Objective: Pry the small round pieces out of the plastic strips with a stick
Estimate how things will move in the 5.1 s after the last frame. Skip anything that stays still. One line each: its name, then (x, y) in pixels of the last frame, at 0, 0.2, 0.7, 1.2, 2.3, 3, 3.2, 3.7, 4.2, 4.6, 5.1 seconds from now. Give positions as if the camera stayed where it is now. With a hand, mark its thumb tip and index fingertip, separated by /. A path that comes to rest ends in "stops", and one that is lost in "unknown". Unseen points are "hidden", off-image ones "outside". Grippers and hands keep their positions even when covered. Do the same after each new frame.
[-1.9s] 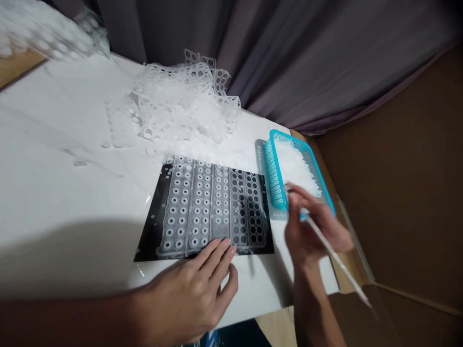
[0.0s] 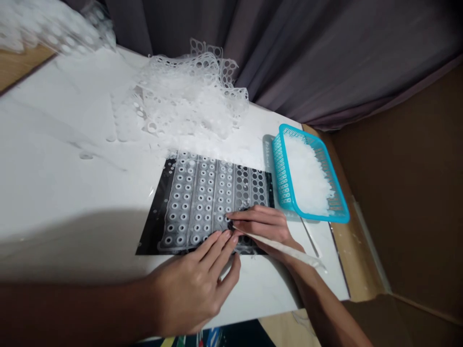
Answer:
flat white stick: (279, 247) (277, 244) (267, 269) (329, 256) (265, 255) (273, 226) (333, 232) (276, 225) (274, 231) (273, 249) (272, 226)
left hand: (225, 296)/(241, 257) (225, 295)/(241, 257) (226, 297)/(241, 259) (226, 295)/(241, 258) (226, 277)/(240, 257) (229, 286)/(244, 256) (233, 280)/(248, 251) (236, 262)/(255, 246) (228, 250)/(249, 238) (229, 248)/(248, 237) (227, 254)/(247, 237)
right hand: (237, 230)/(233, 229) (238, 231)/(233, 230) (234, 232)/(232, 235) (277, 195)/(275, 195) (226, 231)/(223, 232) (239, 206)/(234, 210) (291, 188)/(286, 187) (239, 219)/(238, 221) (237, 220)/(234, 222) (236, 221)/(231, 221) (243, 204)/(235, 203)

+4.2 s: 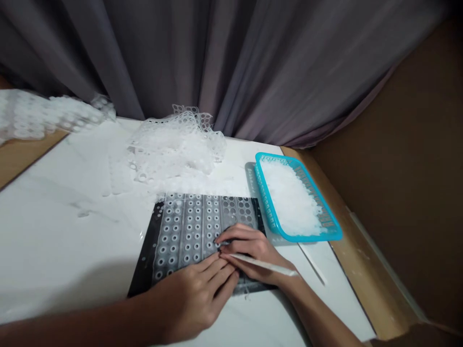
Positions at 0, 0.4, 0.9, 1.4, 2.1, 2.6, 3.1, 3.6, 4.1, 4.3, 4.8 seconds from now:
flat white stick: (260, 263) (263, 283) (259, 257) (259, 265) (326, 277) (263, 268) (251, 268) (249, 261) (331, 234) (294, 236) (243, 224)
left hand: (221, 292)/(240, 275) (222, 290)/(239, 273) (220, 297)/(239, 273) (222, 295)/(238, 271) (220, 297)/(239, 273) (221, 302)/(230, 278) (220, 302)/(227, 276) (222, 301)/(229, 272) (222, 295)/(234, 270) (223, 295)/(233, 266) (221, 295)/(230, 264)
right hand: (224, 256)/(221, 258) (225, 256)/(219, 258) (230, 237)/(222, 237) (224, 255)/(219, 258) (269, 215)/(265, 214) (222, 260)/(218, 260) (216, 259)/(208, 261) (218, 237)/(209, 240) (280, 199)/(282, 199) (260, 207)/(258, 209) (211, 219)/(211, 221)

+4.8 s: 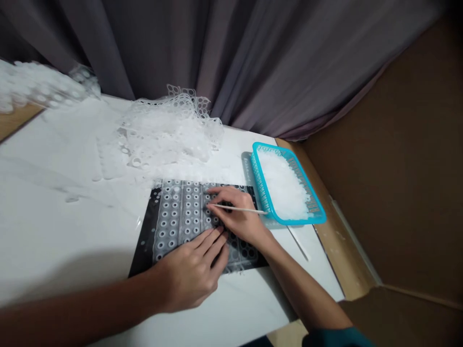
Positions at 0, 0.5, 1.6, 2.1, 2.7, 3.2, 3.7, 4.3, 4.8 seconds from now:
flat white stick: (241, 209) (229, 194) (254, 231) (256, 237) (251, 258) (292, 232) (253, 226) (240, 256) (315, 208)
right hand: (210, 204)/(210, 207) (210, 184)/(207, 189) (222, 228)/(222, 232) (223, 228)/(220, 231) (223, 231)/(218, 238) (256, 194)/(254, 198) (219, 224)/(221, 228) (215, 230)/(210, 233) (281, 181)/(281, 184)

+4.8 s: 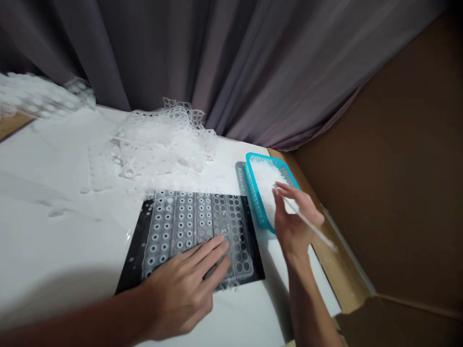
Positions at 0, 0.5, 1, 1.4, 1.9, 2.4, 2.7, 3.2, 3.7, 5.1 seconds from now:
flat white stick: (306, 220) (249, 241) (247, 244) (241, 256) (255, 232) (308, 211) (266, 228) (237, 235) (237, 240) (234, 237)
left hand: (216, 290)/(230, 260) (214, 284)/(223, 253) (213, 281)/(221, 253) (214, 281)/(222, 253) (212, 277)/(221, 254) (215, 283)/(223, 253) stops
right hand: (273, 192)/(273, 195) (218, 231)/(216, 234) (216, 235)/(213, 237) (216, 232)/(209, 235) (224, 212)/(222, 215) (272, 195)/(273, 196) (232, 216)/(231, 219) (207, 233)/(206, 237) (206, 233)/(205, 237) (207, 226)/(204, 232)

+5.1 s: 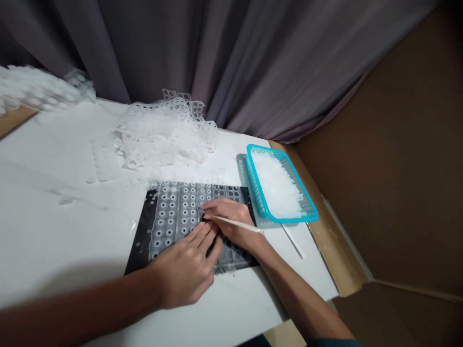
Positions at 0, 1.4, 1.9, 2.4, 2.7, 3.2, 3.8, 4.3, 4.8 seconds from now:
flat white stick: (235, 223) (241, 228) (235, 234) (296, 223) (307, 211) (241, 216) (240, 227) (243, 219) (293, 207)
left hand: (215, 266)/(222, 236) (214, 269)/(220, 238) (215, 271)/(220, 240) (215, 271)/(223, 238) (216, 263)/(225, 229) (216, 263)/(223, 229) (217, 264)/(222, 230) (217, 266)/(222, 231) (216, 260)/(224, 227)
right hand: (209, 213)/(206, 218) (211, 221)/(207, 223) (210, 221)/(204, 223) (254, 187)/(251, 185) (263, 184)/(263, 185) (214, 210)/(213, 215) (216, 213)/(210, 214) (223, 200)/(215, 198) (248, 185)/(249, 186)

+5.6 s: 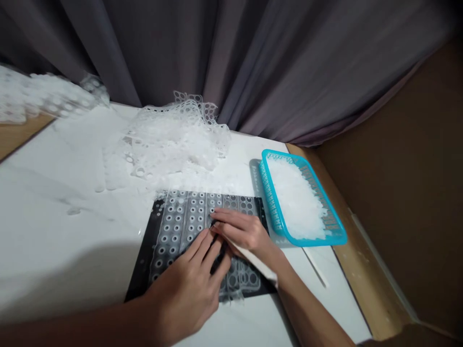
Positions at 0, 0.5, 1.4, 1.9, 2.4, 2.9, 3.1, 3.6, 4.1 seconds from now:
flat white stick: (250, 257) (235, 254) (253, 228) (252, 236) (247, 252) (264, 216) (295, 209) (257, 227) (246, 228)
left hand: (225, 288)/(230, 248) (221, 278)/(230, 250) (227, 277)/(235, 240) stops
right hand: (220, 230)/(212, 233) (219, 220)/(213, 223) (225, 216)/(222, 219) (224, 221)/(221, 224) (224, 220)/(216, 224) (230, 200)/(229, 203) (257, 192)/(256, 196) (225, 215)/(223, 219) (215, 220)/(212, 223)

